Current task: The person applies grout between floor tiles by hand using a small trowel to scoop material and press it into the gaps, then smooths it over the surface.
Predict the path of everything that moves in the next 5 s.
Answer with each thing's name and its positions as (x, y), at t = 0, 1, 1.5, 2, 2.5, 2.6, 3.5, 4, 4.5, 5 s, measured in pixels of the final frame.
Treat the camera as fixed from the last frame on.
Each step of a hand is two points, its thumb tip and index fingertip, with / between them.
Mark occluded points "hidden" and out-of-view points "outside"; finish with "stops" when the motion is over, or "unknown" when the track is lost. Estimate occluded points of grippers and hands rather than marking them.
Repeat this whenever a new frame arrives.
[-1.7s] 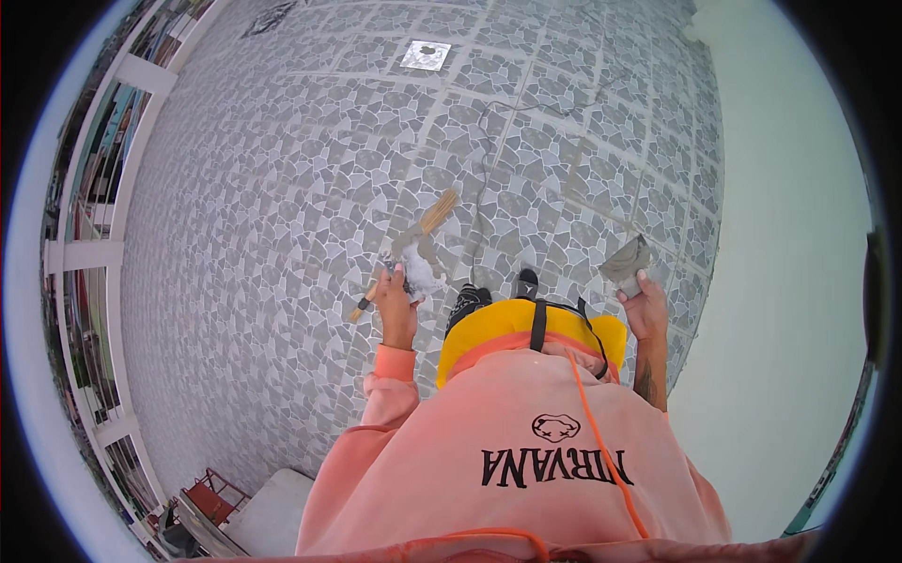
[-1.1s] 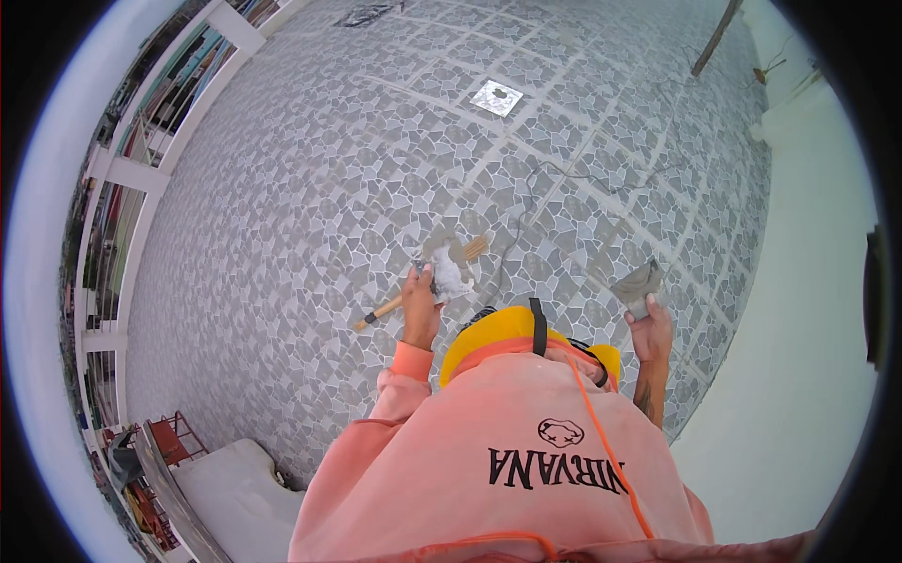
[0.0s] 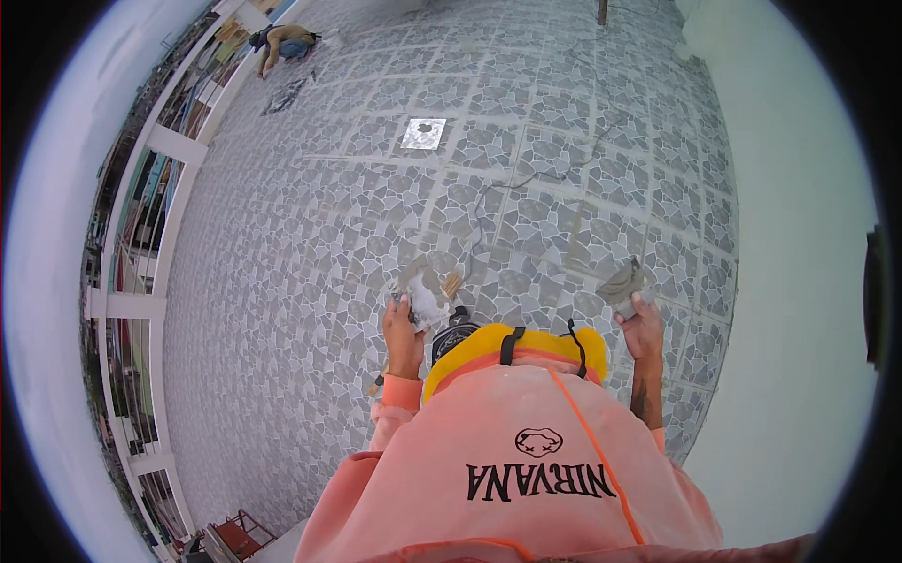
wide metal scraper with dark grip: (421, 296) (416, 216) (393, 201) (372, 199) (330, 147) (327, 136) (337, 66) (382, 88) (410, 122) (417, 121)
small grout spreader with pink grip: (622, 286) (421, 219) (472, 225) (537, 262) (501, 156) (489, 130) (452, 80) (431, 88) (426, 112) (423, 115)
left hand: (404, 298)/(408, 289) (399, 213)/(411, 211) (371, 198)/(386, 189) (354, 198)/(362, 189) (320, 150)/(325, 148) (312, 143)/(318, 142) (330, 67)/(334, 68) (376, 85)/(378, 87) (406, 117)/(406, 120) (413, 113)/(416, 116)
right hand: (637, 295)/(634, 286) (439, 239)/(417, 202) (488, 249)/(470, 216) (534, 275)/(544, 263) (508, 159)/(513, 155) (493, 136)/(498, 133) (450, 82)/(456, 84) (433, 87)/(437, 87) (432, 113)/(429, 109) (430, 116)/(424, 113)

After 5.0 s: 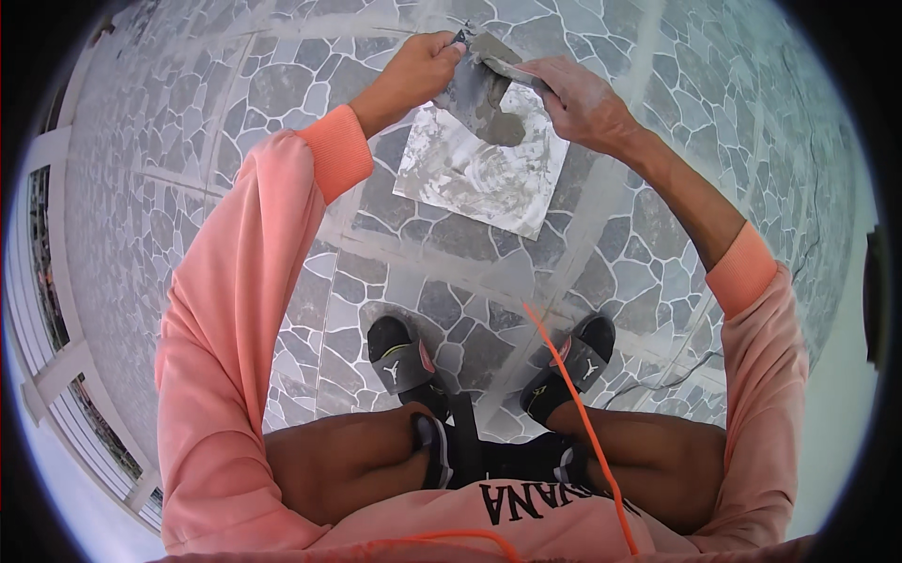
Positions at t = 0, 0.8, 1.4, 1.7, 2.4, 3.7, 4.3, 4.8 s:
wide metal scraper with dark grip: (475, 84) (433, 78) (496, 107) (488, 101) (432, 99) (471, 166) (468, 153) (492, 139)
small grout spreader with pink grip: (513, 73) (528, 116) (520, 124) (571, 112) (597, 159) (590, 153) stops
left hand: (463, 48)/(467, 56) (421, 64)/(411, 61) (491, 113)/(477, 96) (471, 99)/(459, 77) (420, 89)/(420, 80) (459, 183)/(501, 172) (465, 169)/(507, 160) (463, 168)/(507, 155)
right hand: (543, 89)/(522, 69) (541, 126)/(540, 113) (515, 113)/(514, 120) (570, 105)/(564, 109) (609, 159)/(616, 156) (603, 159)/(606, 154) (601, 158)/(602, 149) (601, 160)/(597, 150)

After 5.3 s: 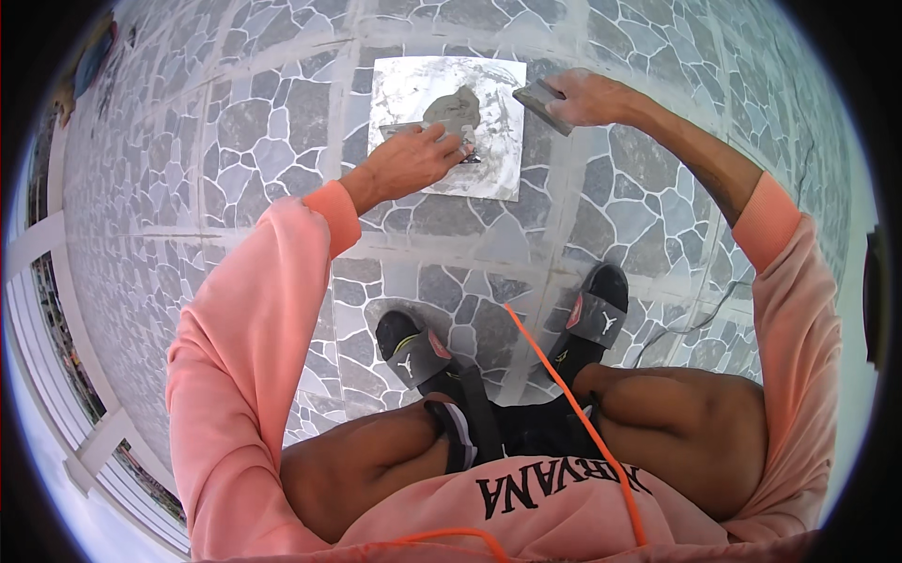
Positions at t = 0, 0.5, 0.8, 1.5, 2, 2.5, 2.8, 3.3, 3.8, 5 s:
wide metal scraper with dark grip: (427, 137) (435, 94) (387, 130) (418, 123) (445, 115) (455, 106) (447, 90) (416, 50) (385, 13) (386, 23)
small grout spreader with pink grip: (543, 106) (543, 104) (543, 96) (499, 81) (476, 83) (482, 85) (466, 50) outside (512, 21) outside
left hand: (432, 158)/(471, 141) (409, 122)/(422, 95) (374, 131)/(370, 120) (410, 125)/(396, 115) (438, 118)/(421, 114) (450, 111)/(442, 104) (429, 84)/(433, 76) (386, 44)/(405, 41) (340, 7)/outside (338, 22)/(363, 18)
right hand: (555, 104)/(554, 98) (554, 102)/(553, 97) (550, 94)/(551, 90) (498, 80)/(504, 76) (479, 93)/(491, 85) (486, 89)/(495, 85) (478, 57)/(487, 50) outside (547, 1)/(528, 7) outside

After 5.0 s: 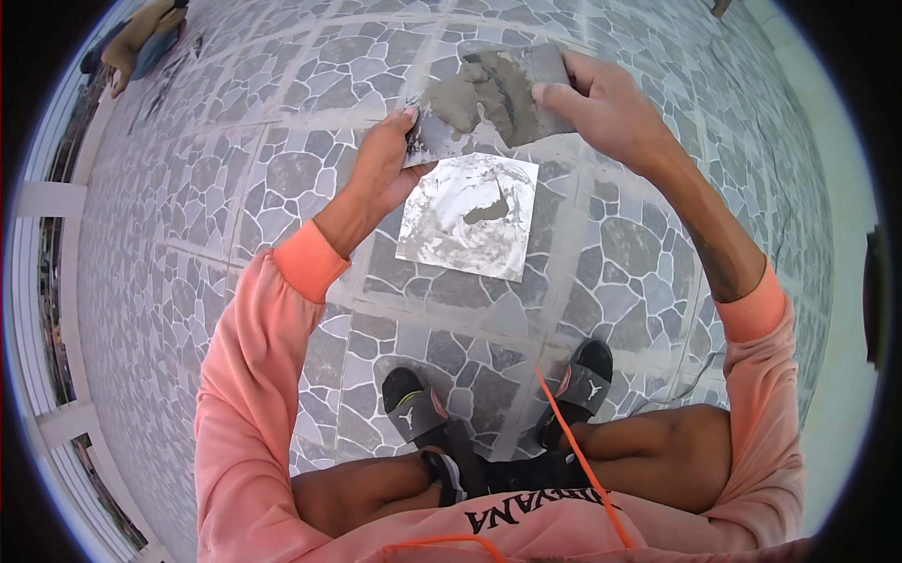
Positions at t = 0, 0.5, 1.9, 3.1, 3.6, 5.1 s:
wide metal scraper with dark grip: (444, 120) (471, 103) (447, 104) (462, 92) (456, 116) (415, 118)
small grout spreader with pink grip: (520, 93) (521, 66) (548, 69) (547, 50) (524, 127) (512, 172)
left hand: (410, 110)/(427, 112) (437, 101)/(460, 104) (410, 106)/(438, 98) (420, 100)/(440, 94) (415, 119)/(441, 112) (370, 116)/(393, 106)
right hand: (543, 94)/(545, 96) (543, 106)/(523, 50) (565, 91)/(565, 74) (555, 99)/(553, 49) (561, 156)/(525, 115) (523, 177)/(522, 169)

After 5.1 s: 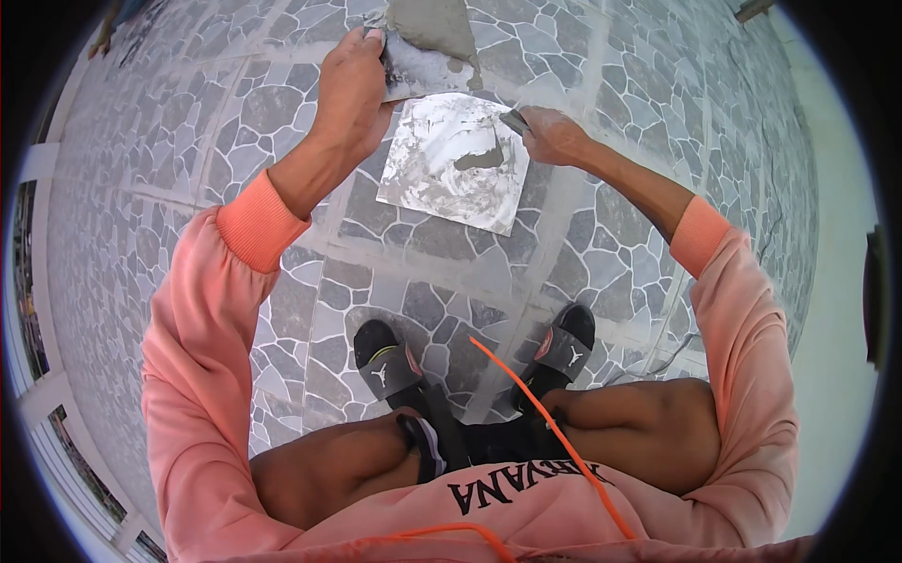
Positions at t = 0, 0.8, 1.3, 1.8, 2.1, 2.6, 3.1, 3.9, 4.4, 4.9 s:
wide metal scraper with dark grip: (427, 46) (387, 92) (370, 88) (452, 46) (451, 33) (453, 54) (456, 56) (481, 30) (444, 42) (493, 10)
small grout spreader with pink grip: (514, 122) (455, 167) (502, 98) (519, 40) (546, 65) (585, 28) (562, 46) (555, 47) (547, 80) (584, 79)
left hand: (376, 39)/(402, 32) (345, 79)/(364, 73) (331, 81)/(352, 72) (405, 42)/(434, 34) (402, 26)/(436, 18) (409, 43)/(439, 33) (410, 47)/(444, 36) (431, 24)/(465, 18) (398, 32)/(427, 22) (460, 11)/outside
right hand: (526, 129)/(525, 122) (459, 181)/(465, 169) (522, 99)/(513, 88) (560, 79)/(534, 21) (586, 96)/(559, 53) (621, 38)/(597, 10) (588, 57)/(587, 43) (564, 89)/(553, 13) (569, 118)/(552, 84) (589, 104)/(579, 93)

